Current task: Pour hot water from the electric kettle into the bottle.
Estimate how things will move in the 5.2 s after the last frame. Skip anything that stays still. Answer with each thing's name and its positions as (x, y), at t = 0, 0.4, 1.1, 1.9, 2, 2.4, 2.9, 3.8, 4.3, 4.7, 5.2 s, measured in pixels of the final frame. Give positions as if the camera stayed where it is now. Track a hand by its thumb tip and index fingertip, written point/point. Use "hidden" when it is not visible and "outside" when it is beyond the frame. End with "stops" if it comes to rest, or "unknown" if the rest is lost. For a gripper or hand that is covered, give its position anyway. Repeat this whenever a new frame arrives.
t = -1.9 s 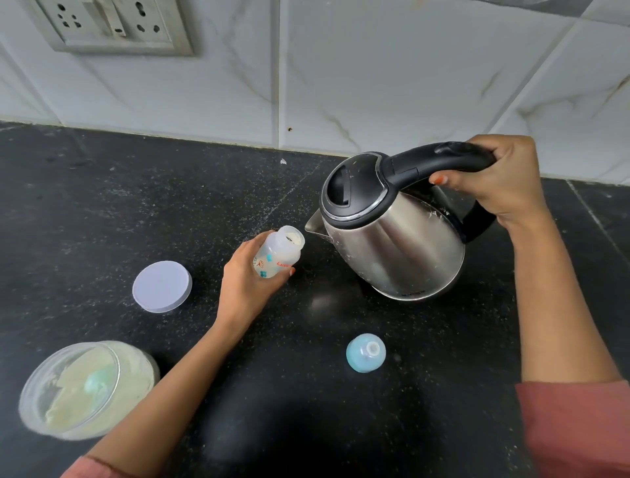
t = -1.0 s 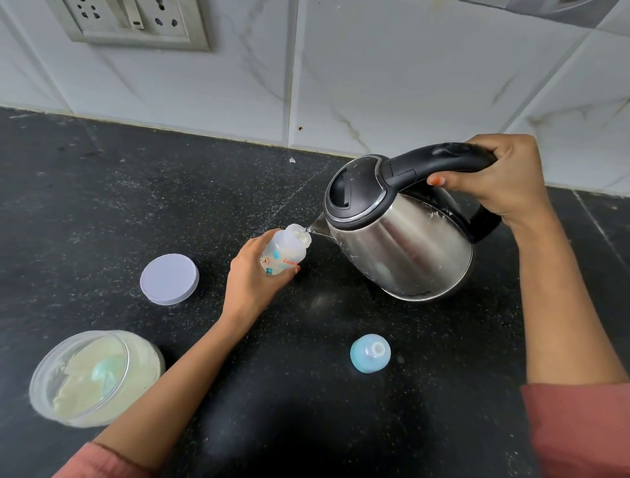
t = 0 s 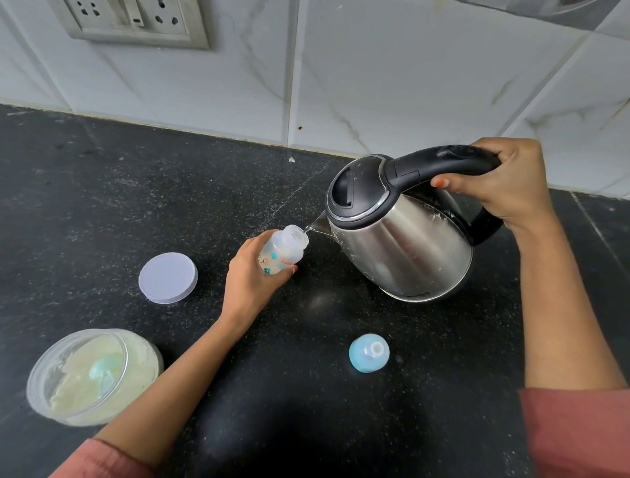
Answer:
right hand: (439, 166)/(442, 162) (437, 164)/(440, 162) (435, 165)/(439, 160) (422, 179)/(437, 165) (418, 181)/(435, 164) (420, 178)/(432, 165) (415, 186)/(432, 164) (416, 180)/(431, 167) (412, 182)/(432, 164) stops

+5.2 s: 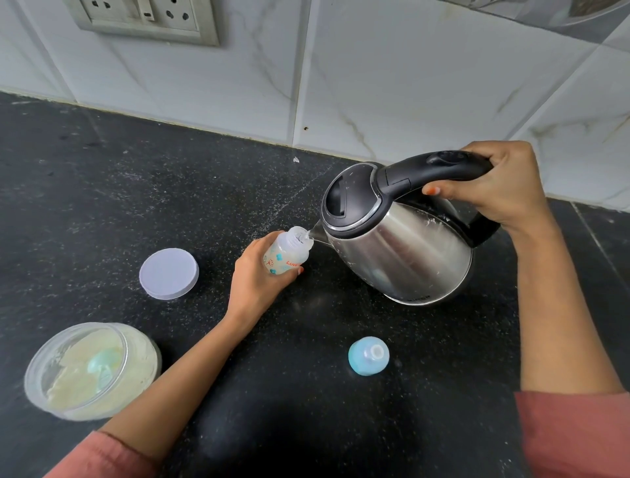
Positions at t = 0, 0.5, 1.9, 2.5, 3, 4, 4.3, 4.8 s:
stainless steel electric kettle: (399, 236) (398, 235) (400, 236) (418, 238) (453, 244) (472, 254) (468, 254) (465, 258)
clear printed baby bottle: (286, 251) (287, 252) (289, 251) (303, 248) (311, 252) (335, 261) (338, 265) (320, 303)
left hand: (301, 268)/(284, 230) (300, 268)/(285, 230) (302, 268)/(285, 230) (318, 265)/(301, 228) (327, 264)/(309, 227) (352, 273)/(328, 234) (356, 278)/(331, 237) (339, 318)/(317, 273)
right hand: (417, 189)/(440, 170) (415, 188)/(437, 170) (416, 192)/(441, 172) (469, 187)/(462, 175) (538, 217)/(532, 191) (557, 249)/(554, 226) (546, 249)/(551, 226) (529, 279)/(563, 268)

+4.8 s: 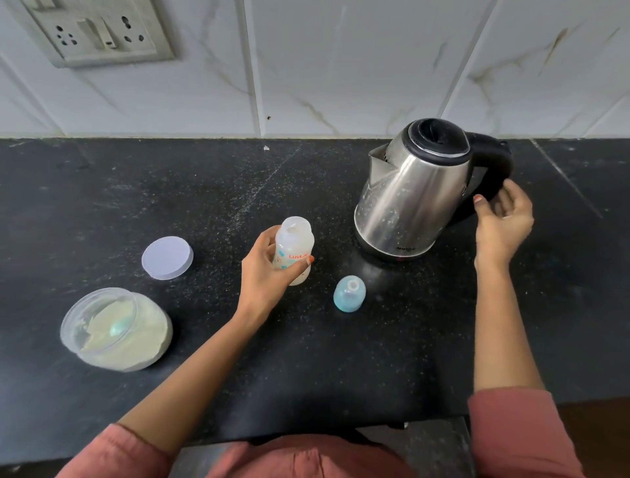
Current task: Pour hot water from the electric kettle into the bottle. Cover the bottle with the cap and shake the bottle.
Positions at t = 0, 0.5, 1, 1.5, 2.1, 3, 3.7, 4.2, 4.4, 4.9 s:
clear printed baby bottle: (293, 249) (285, 294) (280, 318) (276, 321) (274, 328) stops
blue bottle cap with clear dome: (349, 294) (349, 294) (350, 292) (301, 285) (279, 301) stops
left hand: (311, 259)/(287, 226) (300, 309)/(282, 272) (298, 337)/(281, 296) (295, 340)/(280, 295) stops
right hand: (474, 199)/(502, 184) (388, 266)/(397, 252) (342, 308)/(356, 271) (291, 304)/(307, 254) (270, 320)/(282, 266) (257, 324)/(290, 279) (254, 335)/(283, 281) (261, 331)/(277, 281) (271, 326)/(283, 286) (271, 332)/(284, 282)

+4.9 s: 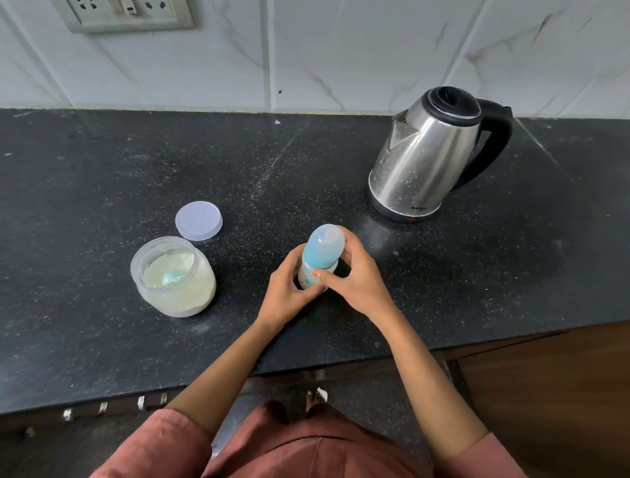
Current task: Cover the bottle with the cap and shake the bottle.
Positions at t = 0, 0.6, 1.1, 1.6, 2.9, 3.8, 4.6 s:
right hand: (313, 274)/(325, 230) (319, 276)/(324, 230) (309, 267)/(327, 238) (312, 265)/(330, 229) (314, 273)/(327, 233) (320, 277)/(321, 231) (299, 270)/(321, 231)

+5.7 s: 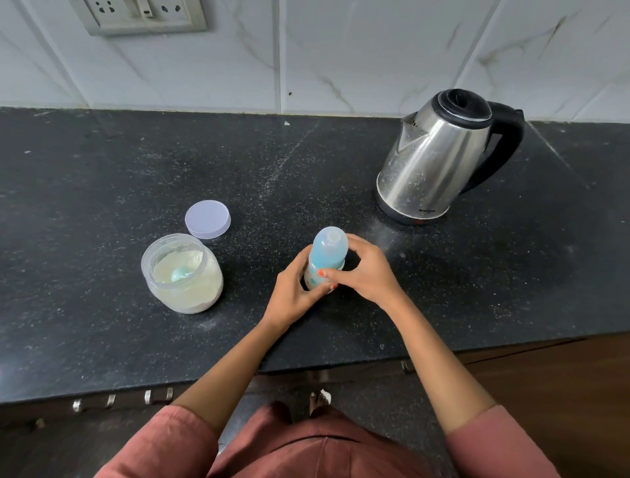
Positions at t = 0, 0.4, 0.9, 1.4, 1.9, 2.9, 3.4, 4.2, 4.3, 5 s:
clear printed baby bottle: (321, 276) (321, 275) (320, 276) (320, 276) (320, 276) (343, 255) (342, 266) (337, 273) (365, 243) (361, 248)
blue bottle cap with clear dome: (329, 248) (329, 249) (327, 248) (328, 248) (328, 248) (375, 214) (371, 224) (362, 226) (410, 219) (404, 220)
left hand: (339, 282)/(326, 243) (335, 279)/(324, 243) (336, 282)/(324, 244) (334, 281)/(321, 243) (331, 279)/(322, 242) (280, 246)/(269, 223) stops
right hand: (321, 272)/(324, 237) (311, 265)/(327, 242) (323, 273)/(322, 230) (312, 265)/(323, 233) (309, 270)/(328, 231) (346, 241)/(348, 234) (348, 247)/(345, 242) (336, 256)/(340, 245) (375, 229)/(376, 223) (368, 235)/(370, 227)

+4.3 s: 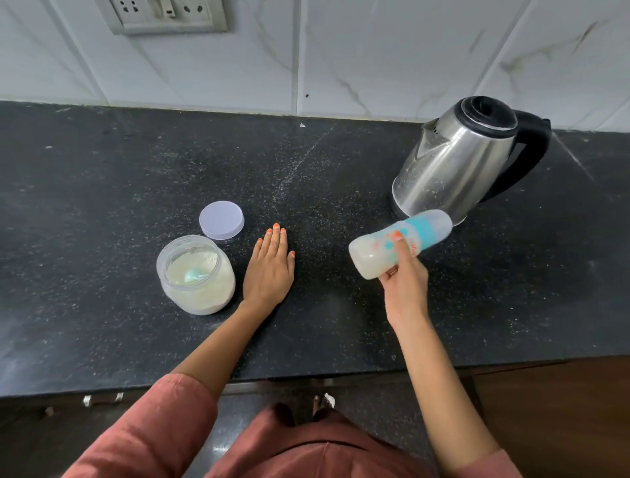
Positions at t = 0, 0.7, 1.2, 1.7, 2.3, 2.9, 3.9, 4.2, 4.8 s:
clear printed baby bottle: (381, 251) (376, 257) (340, 297) (370, 260) (353, 276) (363, 257) (387, 247) (368, 261) (347, 290)
blue bottle cap with clear dome: (428, 229) (423, 231) (366, 247) (416, 233) (383, 225) (411, 225) (439, 225) (412, 221) (372, 236)
right hand: (391, 238)/(393, 231) (384, 244)/(387, 236) (340, 283)/(342, 268) (381, 244)/(380, 236) (349, 263)/(358, 246) (369, 242)/(372, 230) (397, 233)/(399, 223) (373, 243)/(377, 232) (343, 273)/(347, 260)

